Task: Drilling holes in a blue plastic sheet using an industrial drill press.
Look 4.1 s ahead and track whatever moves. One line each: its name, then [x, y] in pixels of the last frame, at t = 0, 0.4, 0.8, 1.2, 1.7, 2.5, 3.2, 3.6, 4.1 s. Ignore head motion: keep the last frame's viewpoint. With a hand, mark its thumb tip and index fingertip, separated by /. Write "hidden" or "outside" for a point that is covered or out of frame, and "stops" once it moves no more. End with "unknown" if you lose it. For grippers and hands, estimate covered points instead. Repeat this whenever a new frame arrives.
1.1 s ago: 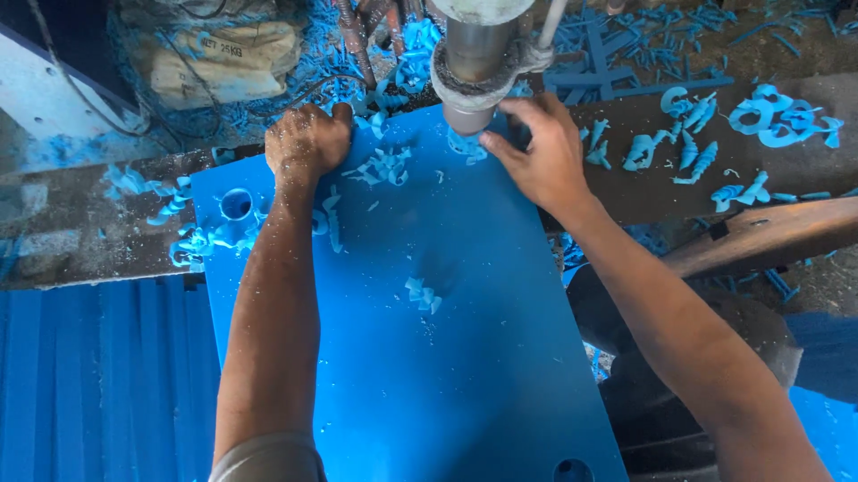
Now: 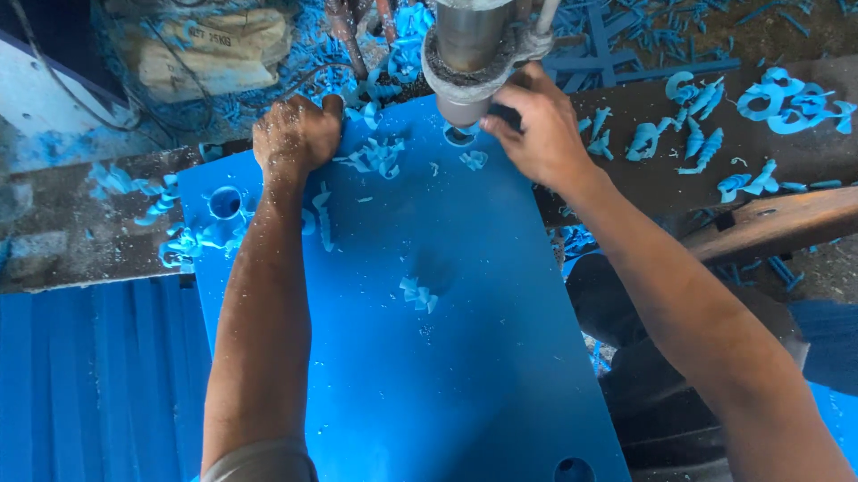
curled blue plastic shaving: [542, 74] [581, 43] hidden hidden hidden hidden hidden hidden hidden
curled blue plastic shaving: hidden hidden [460, 138] [460, 138] [484, 127] [496, 132] hidden hidden hidden
right hand: [481, 125]/[482, 94] [554, 95]/[548, 86] [479, 122]/[489, 112] [476, 122]/[490, 101] [479, 131]/[486, 114] [498, 131]/[501, 123] [485, 152]/[498, 131] [495, 110]/[484, 92] [476, 114]/[463, 83]

